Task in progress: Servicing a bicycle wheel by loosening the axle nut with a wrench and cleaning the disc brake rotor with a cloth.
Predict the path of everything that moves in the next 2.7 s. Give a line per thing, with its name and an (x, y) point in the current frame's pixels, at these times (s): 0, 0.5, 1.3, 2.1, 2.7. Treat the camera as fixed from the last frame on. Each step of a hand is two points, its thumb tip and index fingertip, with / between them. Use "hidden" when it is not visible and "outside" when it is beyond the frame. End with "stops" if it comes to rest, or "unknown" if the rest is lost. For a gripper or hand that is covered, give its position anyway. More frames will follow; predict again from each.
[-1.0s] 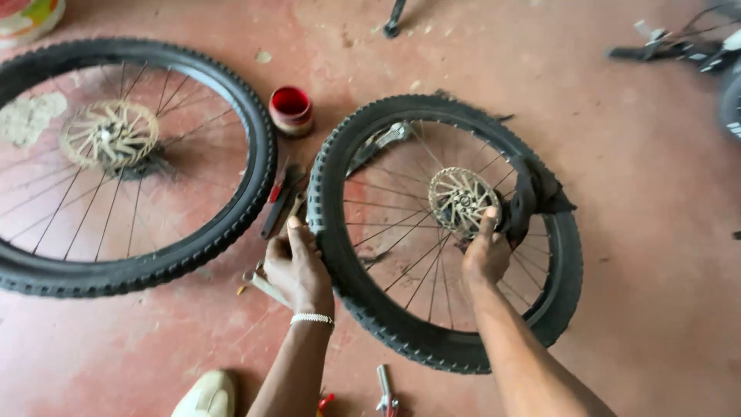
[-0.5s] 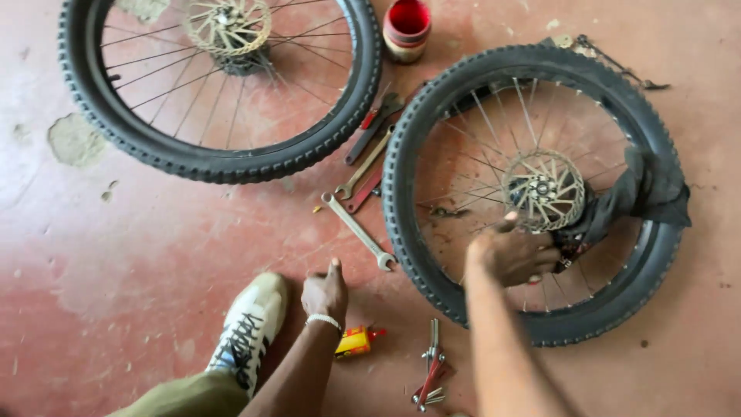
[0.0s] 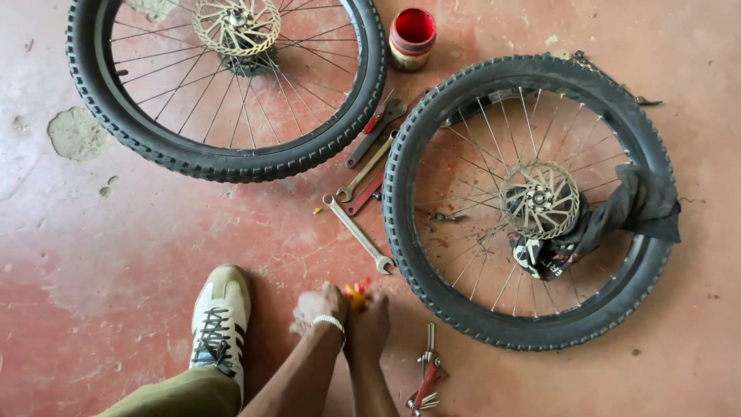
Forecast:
bicycle wheel with black tire and disc rotor: (531, 203) (534, 221) (546, 346) outside (514, 397)
black cloth: (614, 215) (614, 215) (663, 328) outside outside
yellow bottle with red cap: (355, 299) (570, 272) (638, 359) outside outside
left hand: (326, 284)/(325, 303) (466, 238)/(458, 218) (489, 259)/(462, 269) outside (560, 177)/(484, 171)
right hand: (348, 299)/(362, 303) (583, 248)/(590, 275) (685, 327)/(657, 359) outside outside

